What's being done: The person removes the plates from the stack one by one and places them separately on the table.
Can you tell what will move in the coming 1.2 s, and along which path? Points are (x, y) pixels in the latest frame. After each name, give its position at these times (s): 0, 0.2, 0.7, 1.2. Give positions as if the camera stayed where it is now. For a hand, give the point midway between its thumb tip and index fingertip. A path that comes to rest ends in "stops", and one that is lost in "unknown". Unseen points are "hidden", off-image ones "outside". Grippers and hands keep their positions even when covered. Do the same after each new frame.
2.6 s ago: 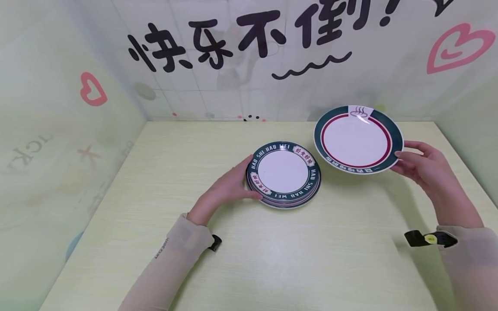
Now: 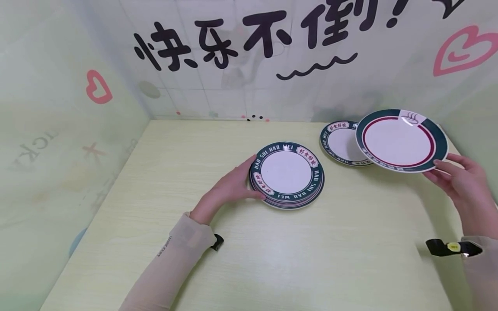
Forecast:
green-rimmed plate with red ring: (402, 141) (406, 141) (415, 141) (425, 143)
right hand: (429, 154) (433, 155) (440, 156) (445, 161)

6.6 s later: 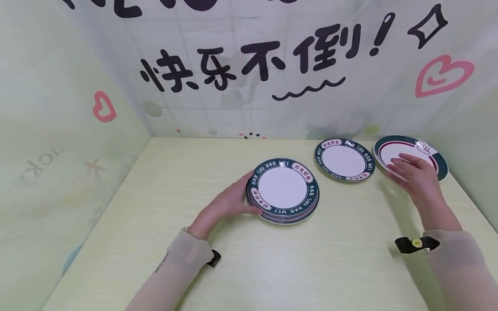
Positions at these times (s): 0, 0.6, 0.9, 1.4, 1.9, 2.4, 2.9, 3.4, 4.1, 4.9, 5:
right hand: (387, 157) (378, 154) (374, 155) (363, 155) (349, 157) (337, 161) (326, 166) (315, 172) (305, 179) stops

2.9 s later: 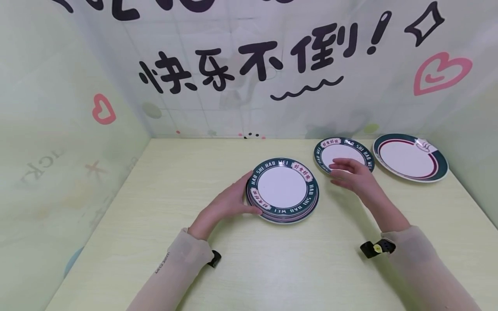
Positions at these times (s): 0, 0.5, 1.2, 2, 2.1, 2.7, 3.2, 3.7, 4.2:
large green-rimmed plate with white lettering: (282, 187) (282, 187) (283, 188) (284, 186) (286, 186) (291, 186) (298, 183) (308, 183) (322, 182)
right hand: (325, 165) (314, 171) (305, 178) (306, 180) (307, 179) (312, 179) (321, 174) (331, 173) (347, 174)

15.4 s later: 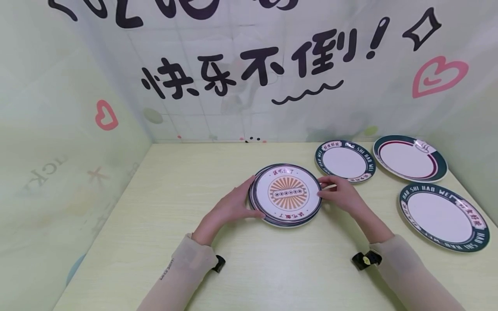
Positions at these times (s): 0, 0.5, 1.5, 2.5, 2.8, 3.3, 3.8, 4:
white plate with orange sunburst: (289, 193) (293, 192) (327, 187) (361, 198) (364, 203) (366, 210) stops
right hand: (310, 187) (315, 185) (350, 180) (387, 194) (387, 198) (393, 204) stops

